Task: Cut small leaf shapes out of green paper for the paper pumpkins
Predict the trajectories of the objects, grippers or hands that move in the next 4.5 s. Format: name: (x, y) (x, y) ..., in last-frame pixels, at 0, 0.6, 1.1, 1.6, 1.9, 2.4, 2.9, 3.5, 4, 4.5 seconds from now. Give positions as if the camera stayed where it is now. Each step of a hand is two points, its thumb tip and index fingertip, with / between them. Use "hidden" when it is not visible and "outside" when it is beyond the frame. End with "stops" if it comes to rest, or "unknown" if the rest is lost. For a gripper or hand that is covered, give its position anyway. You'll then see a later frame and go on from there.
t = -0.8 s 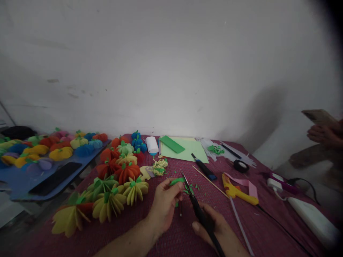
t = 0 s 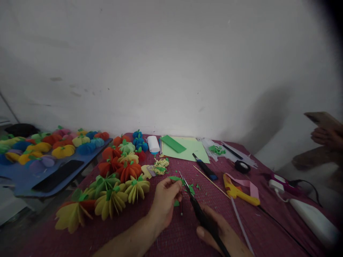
black-handled scissors: (199, 213) (207, 217) (208, 217) (208, 217) (208, 217) (210, 202) (200, 184) (204, 180) stops
small green paper piece: (176, 179) (179, 181) (180, 182) (180, 182) (180, 182) (181, 182) (185, 184) (188, 186) (192, 189) (193, 194)
left hand: (184, 182)/(180, 188) (185, 184)/(182, 191) (187, 185)/(183, 191) (186, 185)/(183, 192) (186, 186)/(184, 192) (186, 184)/(185, 189) (187, 186)/(189, 190) (192, 189)/(193, 191) (190, 186)/(190, 198) (194, 191)/(192, 202)
right hand: (196, 229)/(190, 208) (202, 231)/(193, 211) (205, 235)/(196, 212) (205, 234)/(195, 213) (204, 233)/(194, 213) (204, 204)/(204, 195) (203, 189)/(200, 188) (194, 188)/(193, 195) (193, 193)/(195, 203) (193, 198)/(195, 209)

